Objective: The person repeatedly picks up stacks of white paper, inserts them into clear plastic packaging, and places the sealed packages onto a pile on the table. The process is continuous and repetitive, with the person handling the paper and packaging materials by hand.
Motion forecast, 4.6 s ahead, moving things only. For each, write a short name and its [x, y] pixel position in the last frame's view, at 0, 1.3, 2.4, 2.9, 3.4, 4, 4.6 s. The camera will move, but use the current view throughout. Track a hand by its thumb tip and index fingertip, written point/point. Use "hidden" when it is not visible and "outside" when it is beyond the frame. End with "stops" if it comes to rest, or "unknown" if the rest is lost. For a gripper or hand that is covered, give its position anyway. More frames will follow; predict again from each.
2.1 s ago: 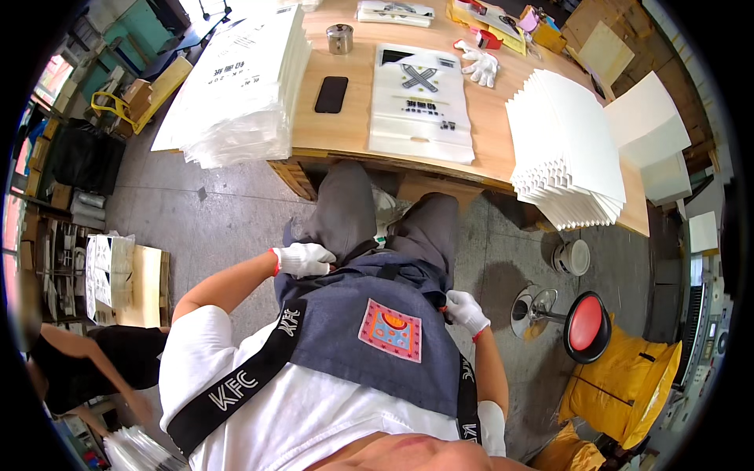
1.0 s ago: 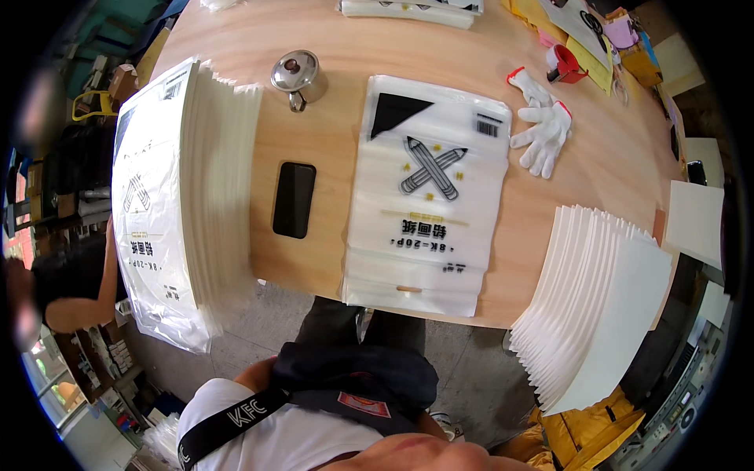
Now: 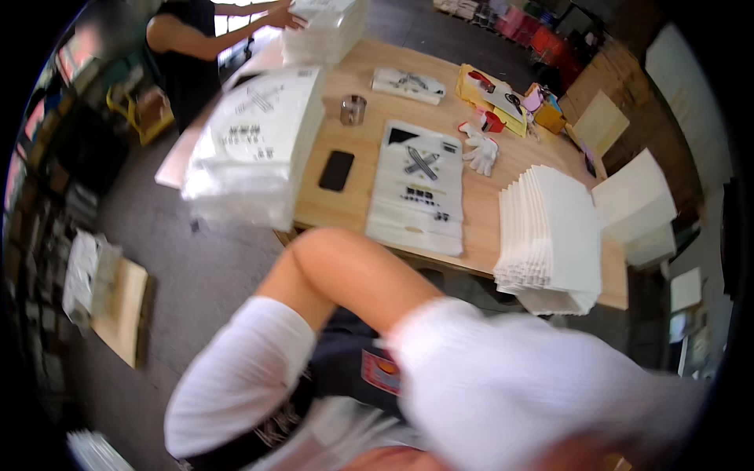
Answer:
clear printed plastic bag: [418, 186] [413, 185] [420, 184] [417, 181] [450, 187] [428, 183] [428, 183]
bundle of white paper: hidden hidden hidden hidden hidden [556, 236] [515, 244]
left hand: [453, 426]/[498, 421] [397, 224]/[397, 225] [414, 205]/[418, 207] [427, 191]/[434, 190] [438, 189]/[452, 162] [536, 237]/[534, 251] [461, 303]/[481, 266]
right hand: [460, 335]/[463, 333] [398, 380]/[390, 383] [431, 223]/[422, 229] [411, 212]/[415, 213] [502, 270]/[514, 256] [520, 291]/[533, 280] [480, 283]/[484, 276]

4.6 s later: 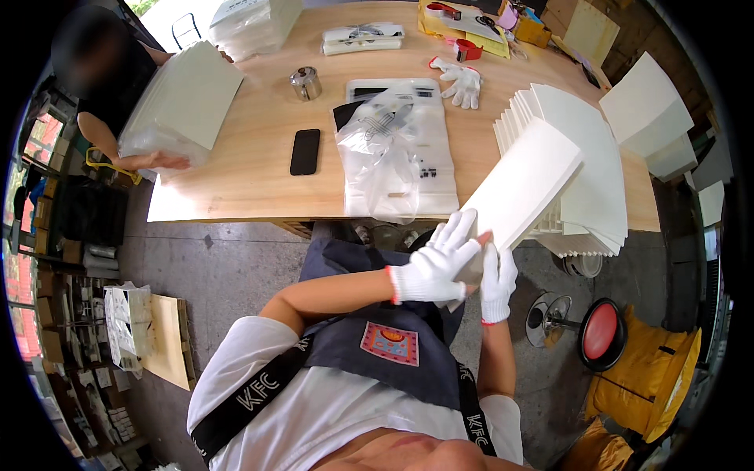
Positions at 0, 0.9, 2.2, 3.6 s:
clear printed plastic bag: [379, 153] [378, 147] [376, 237] [269, 180]
bundle of white paper: [518, 194] [407, 205] [377, 234] [269, 175]
left hand: [464, 277]/[479, 231] [417, 230]/[423, 228] [325, 329]/[324, 322] [224, 220]/[223, 213]
right hand: [484, 249]/[491, 237] [429, 225]/[425, 214] [414, 330]/[423, 323] [308, 215]/[303, 221]

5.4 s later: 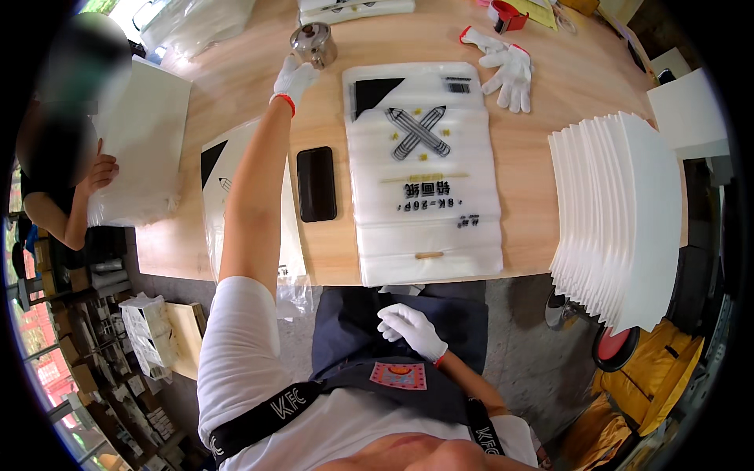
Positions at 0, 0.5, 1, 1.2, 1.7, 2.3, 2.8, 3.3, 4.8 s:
clear printed plastic bag: [242, 206] [252, 208] [258, 200] [258, 199] [255, 217] stops
bundle of white paper: [242, 200] [253, 194] [259, 184] [259, 183] [254, 199] stops
clear printed plastic bag: [423, 172] [423, 172] [423, 172] [423, 172] [432, 177] [433, 174] [436, 191] [471, 260] [432, 191]
left hand: [318, 66]/[312, 61] [291, 254]/[270, 227] [297, 237]/[284, 209] [293, 237]/[283, 207] [423, 246]/[421, 225] [430, 200]/[429, 197] [457, 233]/[479, 220] [494, 292]/[534, 278] [420, 247]/[426, 209]
right hand: [388, 314]/[381, 315] [375, 330]/[369, 330] [379, 346]/[375, 341] [383, 348]/[379, 342] [406, 345]/[399, 339] [447, 221]/[438, 223] [424, 225]/[427, 205] [596, 333]/[614, 322] [492, 357]/[502, 350]

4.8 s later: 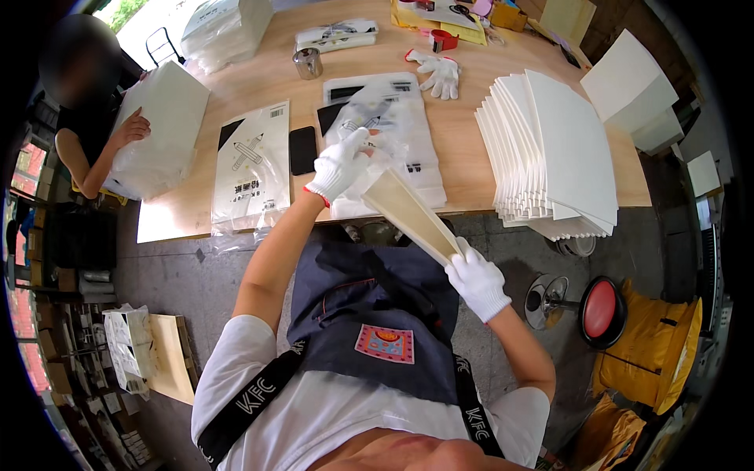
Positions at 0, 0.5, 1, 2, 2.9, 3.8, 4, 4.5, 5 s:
clear printed plastic bag: [377, 132] [380, 152] [364, 139] [383, 212] [381, 194] [251, 173] stops
bundle of white paper: [408, 212] [412, 214] [375, 207] [384, 238] [382, 185] [251, 164] stops
clear printed plastic bag: hidden hidden hidden [353, 128] [353, 128] [353, 128] [353, 128] [370, 139] [389, 142]
left hand: [371, 164]/[372, 137] [384, 238]/[397, 236] [394, 210]/[401, 208] [336, 266]/[332, 267] [330, 267]/[331, 261] [215, 211]/[218, 209] [222, 216]/[218, 212] [384, 195]/[383, 184] [394, 167]/[395, 169]
right hand: [450, 265]/[459, 260] [432, 222]/[428, 223] [410, 229]/[426, 206] [431, 263]/[443, 267] [435, 267]/[442, 267] [290, 191]/[292, 198] [289, 201]/[291, 201] [348, 264]/[347, 261] [404, 176]/[401, 179]

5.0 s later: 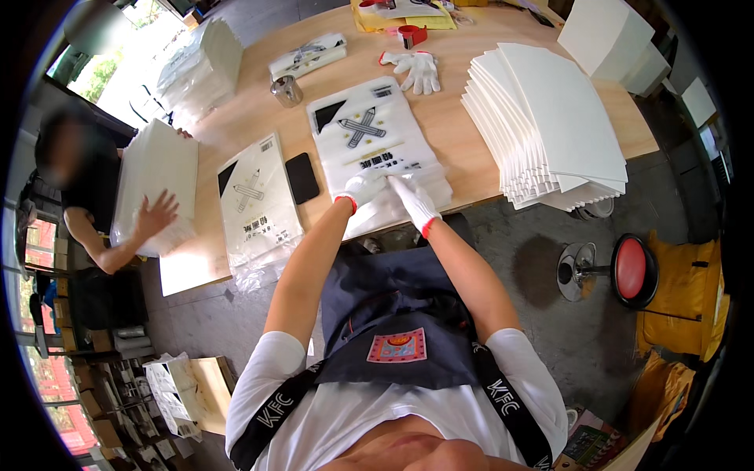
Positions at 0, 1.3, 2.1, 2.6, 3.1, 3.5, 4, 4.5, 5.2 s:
clear printed plastic bag: [375, 153] [385, 154] [374, 160] [365, 154] [384, 165] [393, 179] [369, 208] [381, 236] [385, 204]
bundle of white paper: hidden [572, 116] [510, 185] [421, 199] [410, 206] [414, 202] [379, 231] [381, 240] [383, 195]
left hand: [388, 175]/[391, 177] [438, 154]/[442, 125] [477, 219]/[462, 179] [356, 148]/[337, 120] [414, 241]/[422, 240] [465, 259]/[482, 247] [387, 284]/[392, 274] [351, 326]/[347, 332] [344, 294]/[340, 293]
right hand: [401, 181]/[399, 184] [548, 169]/[556, 155] [521, 226]/[518, 198] [463, 243]/[470, 235] [427, 219]/[425, 210] [405, 226]/[410, 209] [438, 241]/[445, 231] [456, 315]/[464, 315] [462, 275]/[463, 278]

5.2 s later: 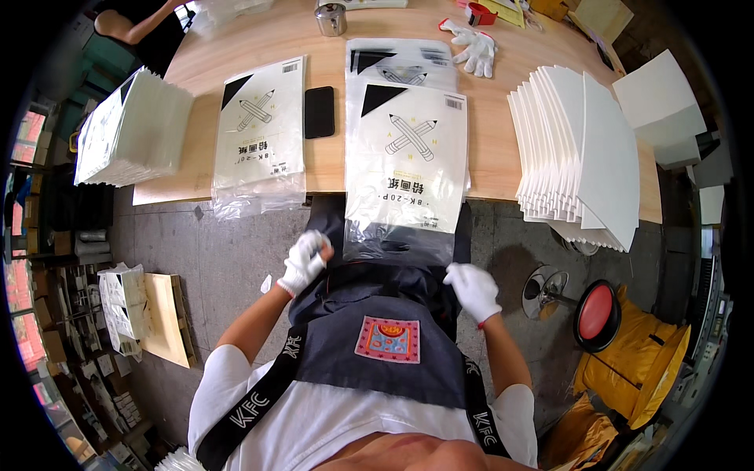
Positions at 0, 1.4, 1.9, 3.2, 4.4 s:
clear printed plastic bag: [406, 168] [259, 137] stops
bundle of white paper: [408, 159] [260, 127] stops
clear printed plastic bag: [401, 67] [401, 67] [408, 111] [450, 130] [431, 132]
left hand: [330, 247]/[327, 245] [226, 183]/[220, 168] [389, 174]/[387, 167] [430, 155]/[439, 122] [477, 279]/[506, 241]
right hand: [457, 267]/[455, 269] [307, 222]/[317, 194] [366, 242]/[366, 231] [451, 172]/[450, 163] [510, 233]/[518, 221]

